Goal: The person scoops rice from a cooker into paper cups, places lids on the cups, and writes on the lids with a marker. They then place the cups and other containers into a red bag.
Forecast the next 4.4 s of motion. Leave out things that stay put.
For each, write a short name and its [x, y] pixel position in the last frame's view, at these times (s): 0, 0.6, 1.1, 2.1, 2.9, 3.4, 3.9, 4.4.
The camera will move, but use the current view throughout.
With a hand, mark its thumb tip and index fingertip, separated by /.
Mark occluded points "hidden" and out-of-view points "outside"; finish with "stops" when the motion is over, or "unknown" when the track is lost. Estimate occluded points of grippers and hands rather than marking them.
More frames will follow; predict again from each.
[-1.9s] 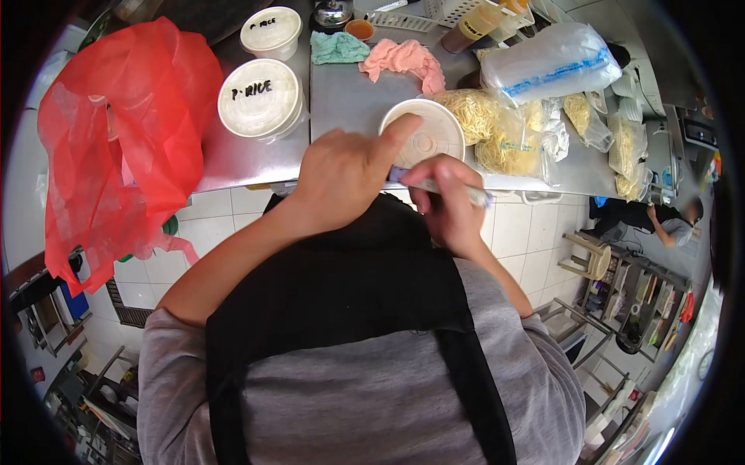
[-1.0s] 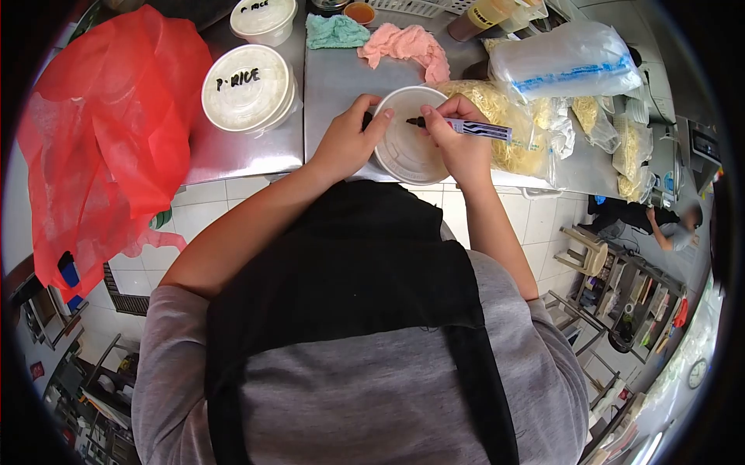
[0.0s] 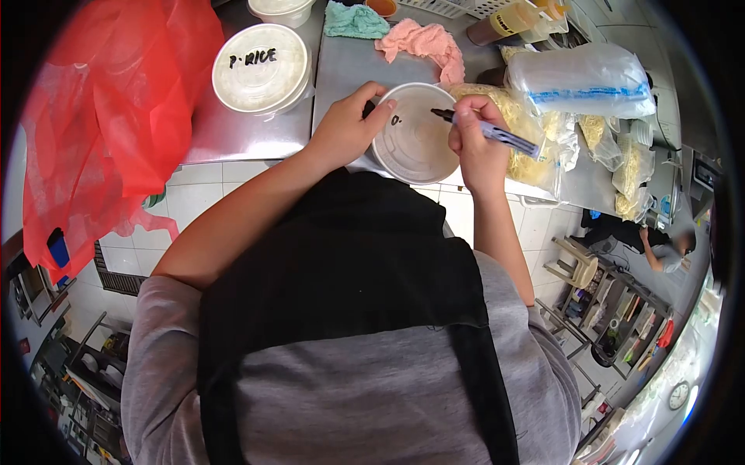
marker pen: [489, 131] [450, 125] [453, 122] [464, 122] [415, 154] [391, 185] [409, 48] [408, 58]
lidded paper bowl labelled O-CHIX: [417, 133] [400, 131] [401, 130] [400, 131] [356, 136] [356, 136] [356, 136] [390, 135]
red carrier bag: [116, 114] [116, 114] [116, 114] [116, 114] [116, 114] [116, 114] [116, 114] [84, 117]
left hand: [391, 106]/[386, 100] [375, 106]/[369, 99] [372, 106]/[370, 101] [372, 106]/[368, 103] [359, 177]/[356, 104] [319, 173]/[363, 122] [78, 170]/[56, 136] unknown
right hand: [452, 107]/[456, 116] [406, 115]/[419, 118] [408, 109]/[424, 123] [420, 109]/[437, 126] [312, 173]/[352, 157] [333, 210]/[339, 164] [410, 52]/[425, 33] [467, 172]/[462, 175]

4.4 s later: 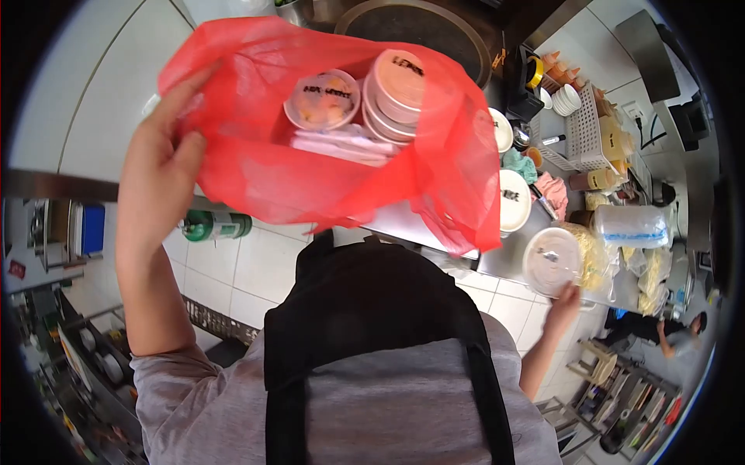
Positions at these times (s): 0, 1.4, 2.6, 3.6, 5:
lidded paper bowl labelled O-CHIX: [552, 260] [299, 107] stops
red carrier bag: [338, 139] [325, 102] [341, 114] [354, 127] [333, 140]
lidded paper cup labelled P-RICE: [512, 200] [533, 171] [302, 66] stops
lidded paper cup labelled P-RICE: hidden [477, 181] [490, 197] [336, 147] [310, 134]
lidded paper cup labelled P-RICE: [499, 130] [499, 130] [499, 130] [499, 130] [484, 123]
left hand: [188, 135]/[206, 70] [199, 72]/outside [285, 201]/[330, 183] [334, 163]/[348, 142] [254, 210]/[278, 180]
right hand: [570, 283]/[564, 284] [507, 179]/[572, 149] [469, 208]/[508, 184] [322, 165]/[361, 127] [470, 130]/[499, 105]

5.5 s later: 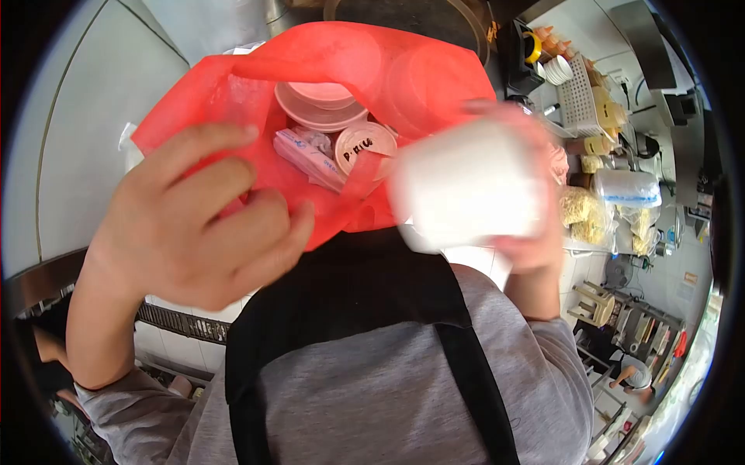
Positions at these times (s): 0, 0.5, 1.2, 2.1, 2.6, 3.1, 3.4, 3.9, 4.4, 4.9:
red carrier bag: [332, 128] [337, 122] [328, 123] [641, 98] [655, 80] [398, 145] outside [368, 28] outside outside
lidded paper cup labelled P-RICE: [468, 184] [369, 150] [423, 155] stops
left hand: [253, 229]/[291, 212] [194, 208]/[195, 176] [92, 113]/[108, 57] unknown
right hand: [478, 245]/[493, 111] [407, 204]/[395, 154] [487, 173]/[501, 148] unknown

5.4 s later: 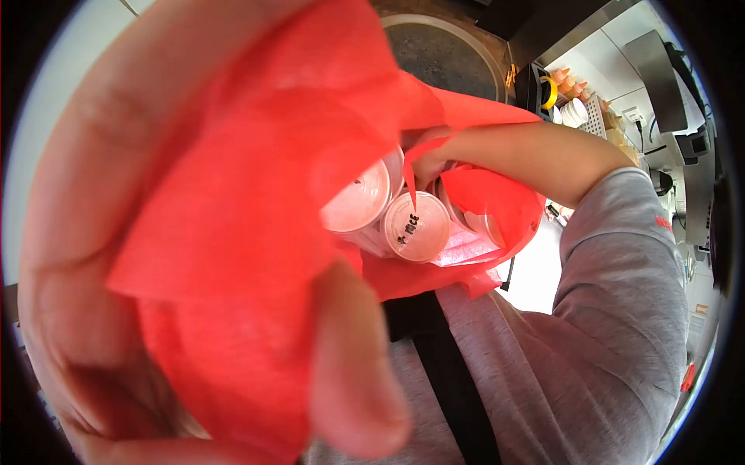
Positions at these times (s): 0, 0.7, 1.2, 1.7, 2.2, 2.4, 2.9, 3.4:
red carrier bag: [303, 209] [326, 210] [408, 207] [488, 281] [503, 139] [522, 91] [487, 28] [451, 28]
left hand: [264, 267]/[202, 72] [162, 284]/[103, 167] unknown
right hand: [419, 205]/[408, 193] [430, 191]/[423, 183] [584, 271]/[586, 218] [644, 117]/[641, 81] unknown

